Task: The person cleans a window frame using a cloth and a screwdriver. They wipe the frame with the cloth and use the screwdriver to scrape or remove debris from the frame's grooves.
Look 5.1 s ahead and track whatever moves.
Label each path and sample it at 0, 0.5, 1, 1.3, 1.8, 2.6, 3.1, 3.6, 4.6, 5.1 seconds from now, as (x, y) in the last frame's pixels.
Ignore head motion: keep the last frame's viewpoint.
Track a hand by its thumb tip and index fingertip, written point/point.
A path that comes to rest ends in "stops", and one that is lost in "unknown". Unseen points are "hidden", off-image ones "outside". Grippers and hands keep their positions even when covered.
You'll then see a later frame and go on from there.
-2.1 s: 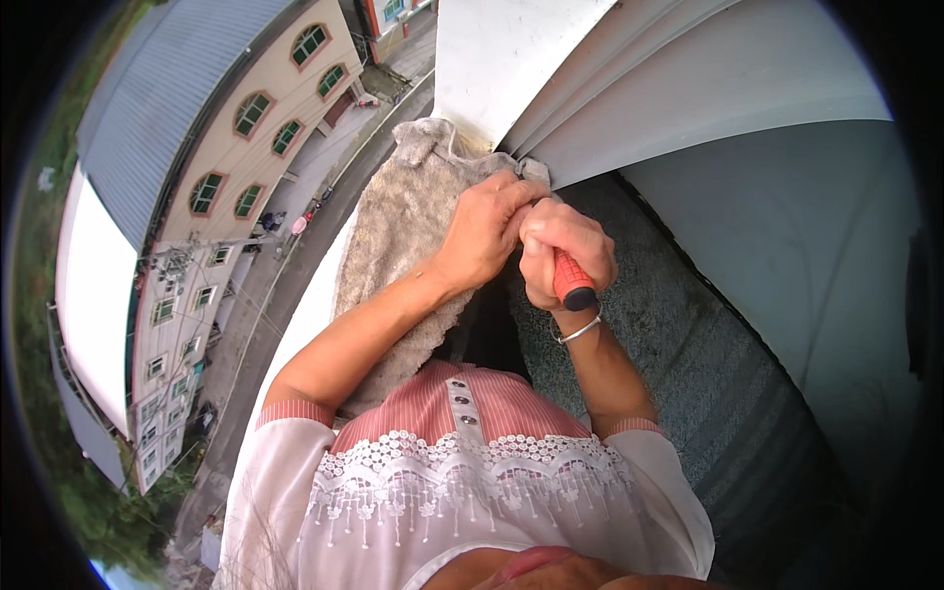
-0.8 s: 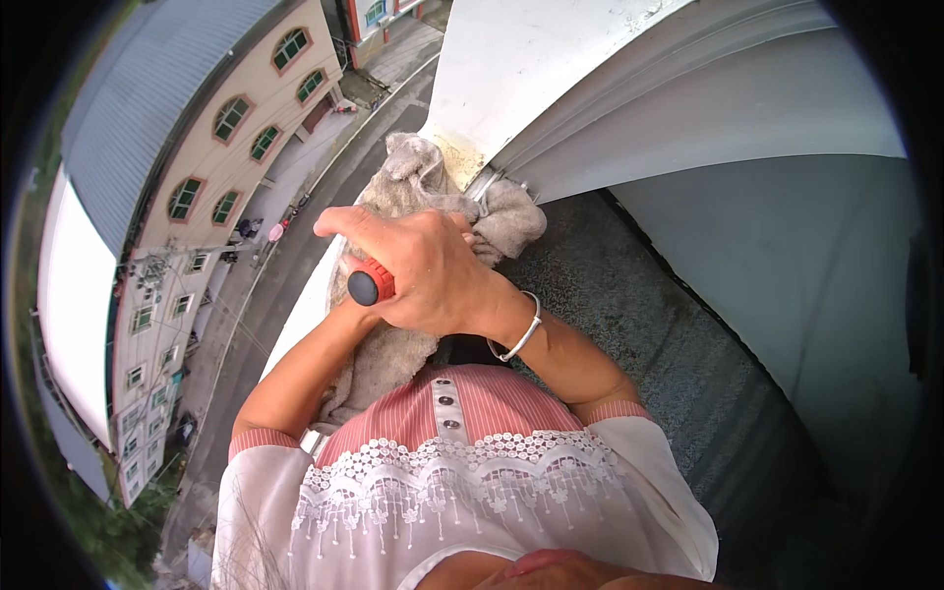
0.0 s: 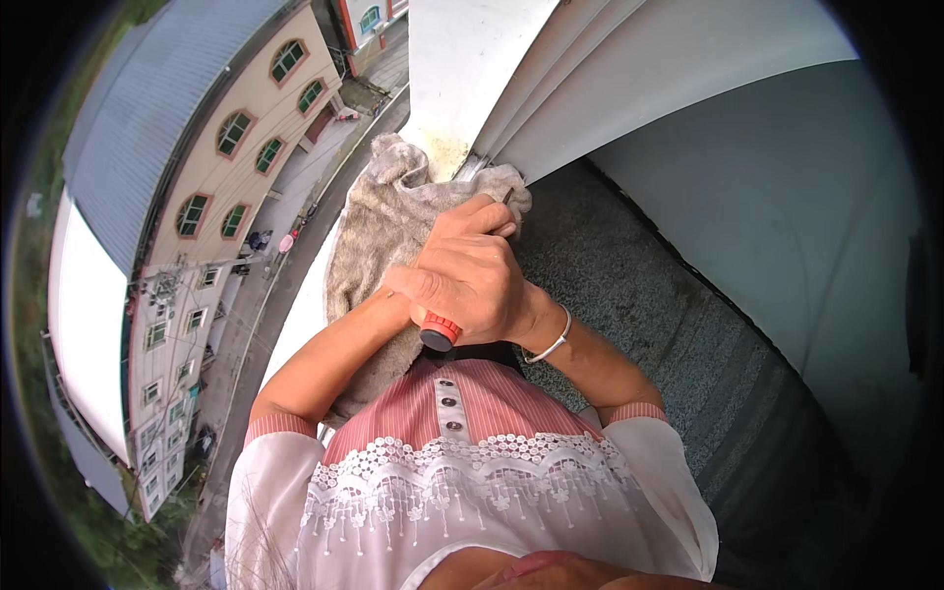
gray-beige cleaning cloth: (383, 243) (364, 255) (386, 310) (376, 237) (383, 230) (368, 226) (358, 243) (374, 240) (377, 229) (386, 236)
red-handled screwdriver: (443, 323) (449, 264) (395, 237) (449, 238) (542, 291) (467, 274) (460, 323) (533, 291) (646, 341) (486, 272)
left hand: (505, 236)/(503, 235) (492, 265)/(495, 257) (494, 243)/(493, 234) (513, 234)/(510, 224) (508, 246)/(501, 226) (476, 206)/(472, 196) (457, 248)/(454, 236) (491, 220)/(500, 196) (487, 191)/(517, 142) (514, 254)/(522, 212)
right hand: (407, 307)/(392, 267) (407, 236)/(384, 209) (376, 227)/(363, 196) (422, 208)/(413, 189) (491, 251)/(502, 238) (417, 260)/(416, 225) (409, 288)/(400, 271) (485, 263)/(498, 250) (637, 354)/(660, 311) (441, 237)/(435, 211)

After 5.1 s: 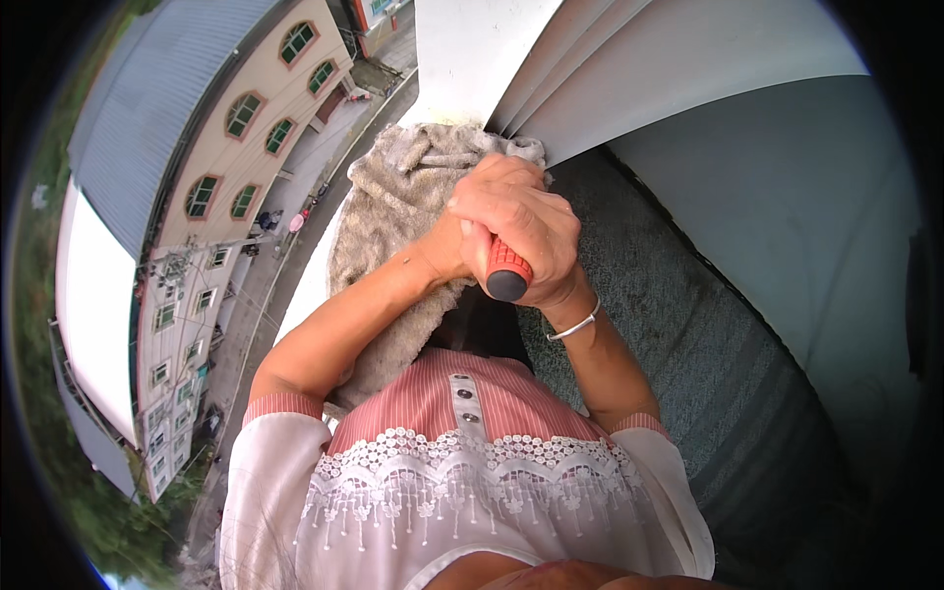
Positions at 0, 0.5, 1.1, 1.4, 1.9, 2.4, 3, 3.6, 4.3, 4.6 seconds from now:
gray-beige cleaning cloth: (401, 221) (394, 216) (374, 233) (406, 209) (373, 218) (378, 233) (379, 224) (368, 237) (362, 235) (367, 248)
red-handled screwdriver: (507, 263) (473, 281) (411, 199) (347, 333) (473, 253) (514, 279) (583, 262) (538, 332) (511, 275) (551, 287)
left hand: (534, 242)/(542, 199) (524, 226)/(524, 205) (499, 197)/(515, 191) (465, 268)/(475, 257) (501, 216)/(505, 182) (502, 202)/(512, 167) (501, 194)/(514, 167) (467, 211)/(483, 179) (473, 200)/(483, 162) (447, 238)/(452, 211)
right hand: (461, 224)/(456, 198) (428, 259)/(424, 226) (387, 198)/(371, 159) (337, 313)/(303, 282) (426, 219)/(421, 207) (465, 231)/(467, 226) (543, 224)/(561, 214) (476, 289)/(490, 285) (466, 239)/(469, 228) (499, 254)/(504, 237)

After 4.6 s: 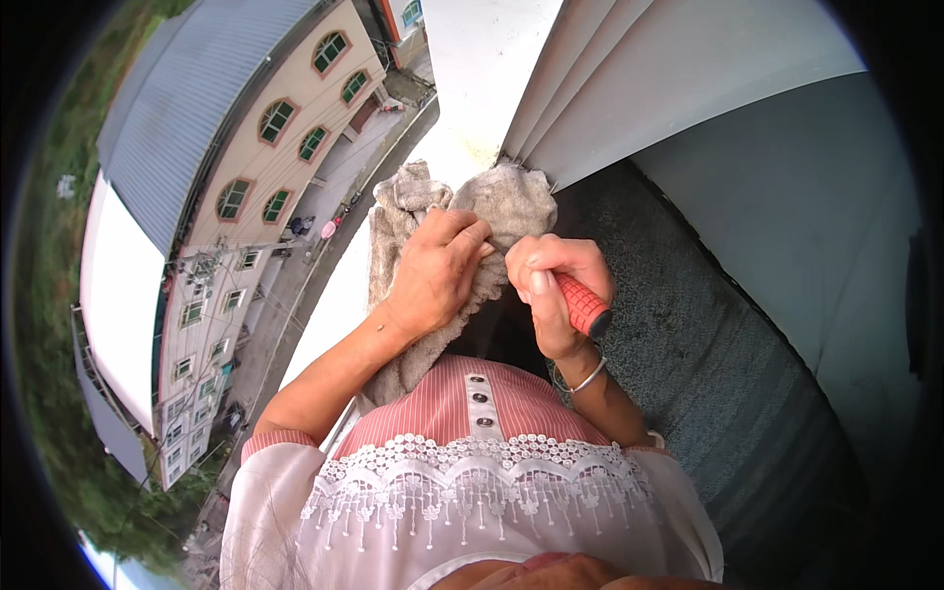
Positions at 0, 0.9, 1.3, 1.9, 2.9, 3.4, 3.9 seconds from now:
gray-beige cleaning cloth: (406, 258) (408, 244) (399, 251) (423, 251) (399, 274) (412, 321) (398, 340)
red-handled screwdriver: (577, 299) (519, 289) (441, 299) (490, 309) (490, 294) (524, 323) (452, 293)
left hand: (482, 251)/(487, 226) (524, 213)/(533, 182) (505, 223)/(517, 204) (543, 220)/(552, 204) (464, 324)/(472, 304) (400, 347)/(385, 323) (385, 410)/(359, 399)
right hand: (530, 268)/(535, 252) (471, 248)/(467, 227) (414, 274)/(401, 251) (450, 284)/(441, 253) (427, 276)/(424, 252) (460, 298)/(449, 284) (419, 275)/(399, 273)

